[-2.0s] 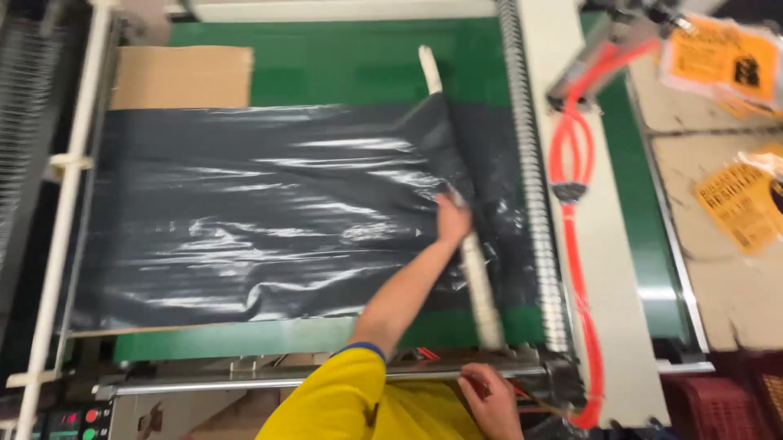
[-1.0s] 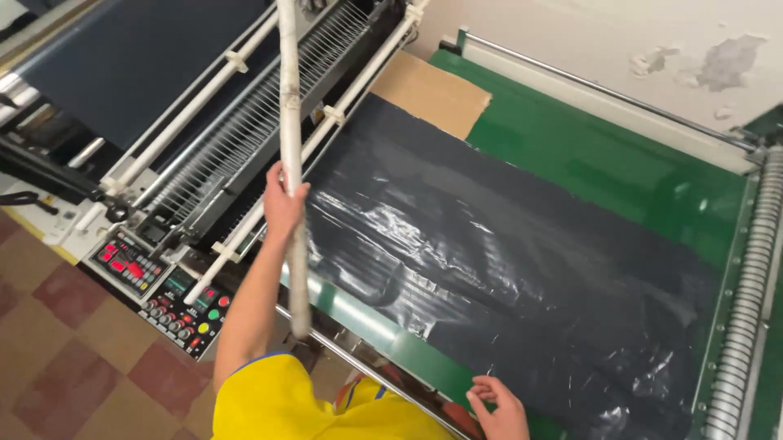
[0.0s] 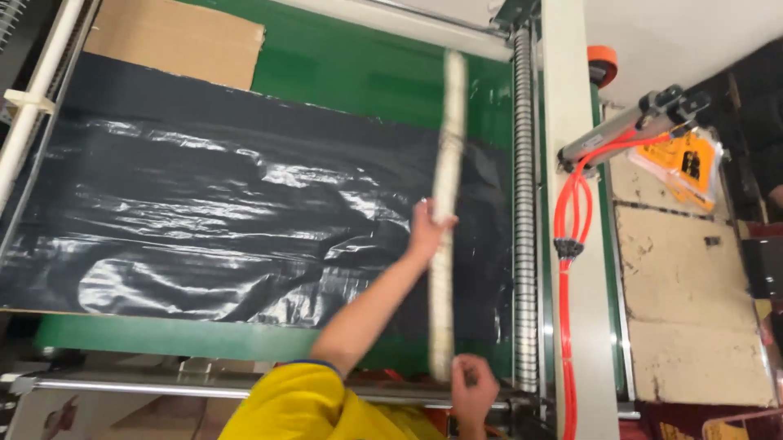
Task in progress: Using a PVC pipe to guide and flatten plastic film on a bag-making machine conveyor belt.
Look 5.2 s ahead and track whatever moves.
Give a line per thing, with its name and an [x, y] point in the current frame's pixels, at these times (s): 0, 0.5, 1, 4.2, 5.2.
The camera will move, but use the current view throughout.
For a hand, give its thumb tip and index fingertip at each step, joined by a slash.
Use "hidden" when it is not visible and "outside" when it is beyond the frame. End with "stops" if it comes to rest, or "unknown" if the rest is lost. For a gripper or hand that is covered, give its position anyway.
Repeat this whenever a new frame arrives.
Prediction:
white PVC pipe: [444, 210] [68, 203] [191, 193] hidden [261, 207]
black plastic film sheets: [263, 208] [263, 208] [263, 208] [263, 208] [277, 232]
left hand: [454, 218]/[435, 204] [103, 223]/[63, 212] [204, 195]/[183, 182] unknown
right hand: [457, 359]/[457, 360] [432, 322]/[445, 313] [377, 364]/[379, 367] [274, 364]/[272, 355] [357, 358]/[355, 354]

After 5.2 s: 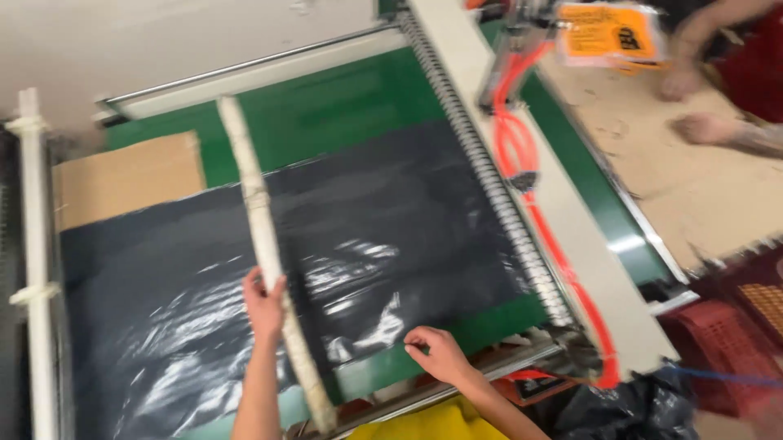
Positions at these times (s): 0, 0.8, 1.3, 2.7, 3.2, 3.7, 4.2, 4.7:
white PVC pipe: [268, 263] [163, 320] [453, 211] [259, 245] [367, 249] [209, 303] [20, 375] [111, 285]
black plastic film sheets: [288, 275] [305, 277] [268, 290] [294, 272] stops
left hand: [281, 280]/[262, 271] [176, 314]/[149, 315] [456, 205]/[438, 206] [273, 254]/[244, 250] [379, 261]/[363, 256] [227, 310]/[207, 313] [57, 379]/[19, 383] [153, 314]/[129, 313]
right hand: [407, 347]/[404, 345] [394, 374]/[390, 372] [483, 355]/[481, 353] [445, 348]/[444, 344] [442, 349]/[440, 345] [406, 350]/[405, 349] [371, 383]/[370, 380] [441, 370]/[439, 367]

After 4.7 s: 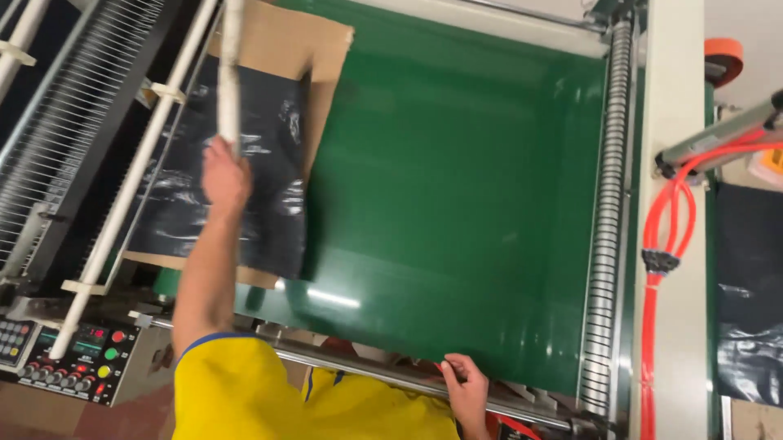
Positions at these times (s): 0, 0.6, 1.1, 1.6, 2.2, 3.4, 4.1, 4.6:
white PVC pipe: [229, 116] [535, 220] [251, 161] [93, 166] [123, 161] [477, 211] [87, 167] [479, 207]
black plastic film sheets: [232, 171] [342, 194] [363, 205] [364, 209] [364, 209] [344, 196] [370, 216] [323, 192]
left hand: [245, 161]/[229, 148] [546, 217]/[530, 205] [264, 179]/[241, 166] [113, 176]/[81, 163] [139, 165]/[107, 151] [486, 216]/[470, 203] [112, 178]/[76, 162] [468, 222]/[458, 202]
right hand: [445, 362]/[444, 358] [497, 371]/[496, 368] [486, 339]/[508, 321] [396, 337]/[405, 349] [406, 348]/[419, 362] [494, 352]/[498, 357] [375, 337]/[379, 327] [438, 398]/[439, 395]

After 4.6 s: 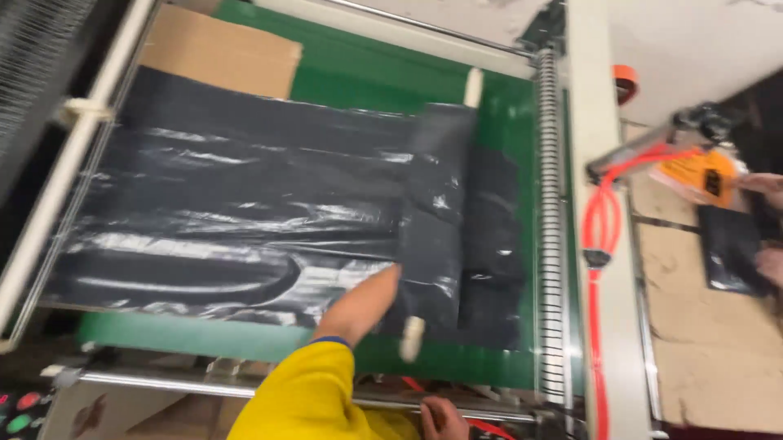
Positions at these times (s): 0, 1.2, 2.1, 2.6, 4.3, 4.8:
white PVC pipe: [443, 214] outside [440, 238] [31, 233] [83, 218] [134, 195]
black plastic film sheets: [288, 208] [327, 234] [327, 234] [335, 240] [330, 239] [310, 239]
left hand: [434, 229]/[423, 211] [31, 208]/outside [446, 247]/[432, 234] [88, 260]/[45, 261] [113, 241]/[76, 234] [156, 213]/[122, 201]
right hand: [421, 404]/[422, 401] [421, 329]/[422, 327] [484, 364]/[482, 368] [406, 318]/[423, 297] [485, 329]/[500, 311] [478, 366]/[485, 366]

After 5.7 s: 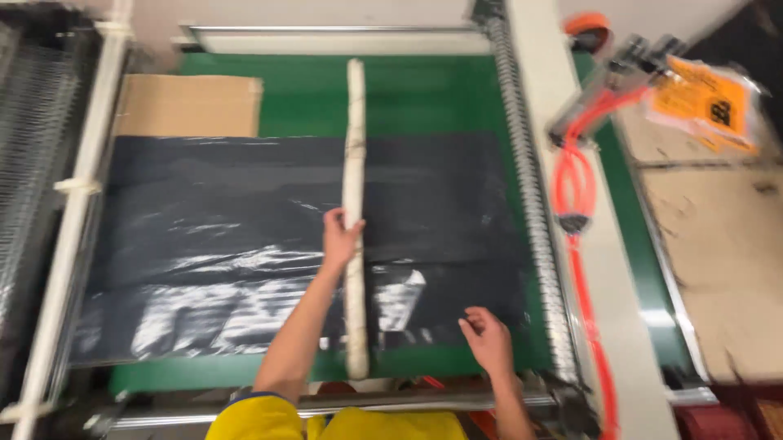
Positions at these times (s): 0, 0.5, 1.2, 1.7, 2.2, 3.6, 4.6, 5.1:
white PVC pipe: [352, 215] [28, 277] [476, 230] [388, 211] [29, 294] [151, 257] [509, 254] [320, 223]
black plastic film sheets: [300, 244] [300, 244] [273, 240] [290, 261] [290, 261] [290, 261] [282, 253] [293, 258]
left hand: [362, 222]/[344, 212] [56, 288]/[21, 288] [485, 230]/[470, 221] [396, 221]/[381, 210] [63, 308]/[28, 308] [174, 274]/[146, 267] [518, 252]/[502, 246] [331, 239]/[311, 224]
right hand: [462, 321]/[466, 313] [390, 328]/[393, 320] [495, 362]/[493, 359] [472, 335]/[472, 333] [372, 325]/[373, 317] [399, 340]/[400, 339] [489, 411]/[489, 409] [434, 363]/[433, 361]

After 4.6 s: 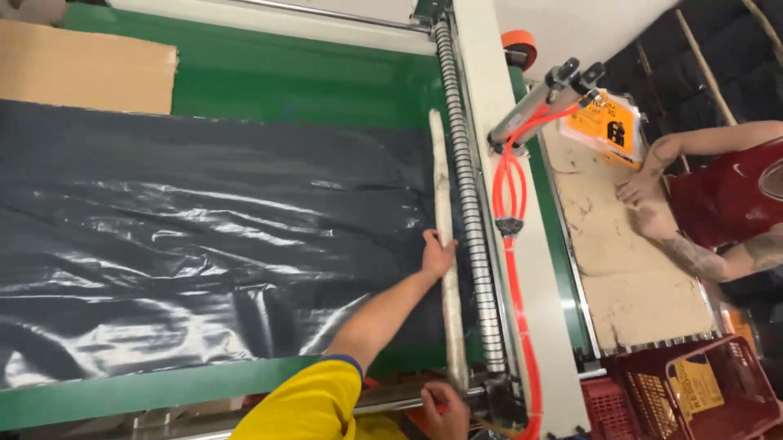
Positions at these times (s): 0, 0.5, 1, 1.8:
white PVC pipe: [445, 242] [255, 205] outside [389, 200]
black plastic film sheets: [208, 238] [224, 241] stops
left hand: [453, 240]/[439, 235] [267, 223]/[244, 206] outside [398, 208]/[382, 200]
right hand: [424, 390]/[425, 388] [375, 347]/[373, 345] [278, 369]/[278, 365] [401, 353]/[401, 352]

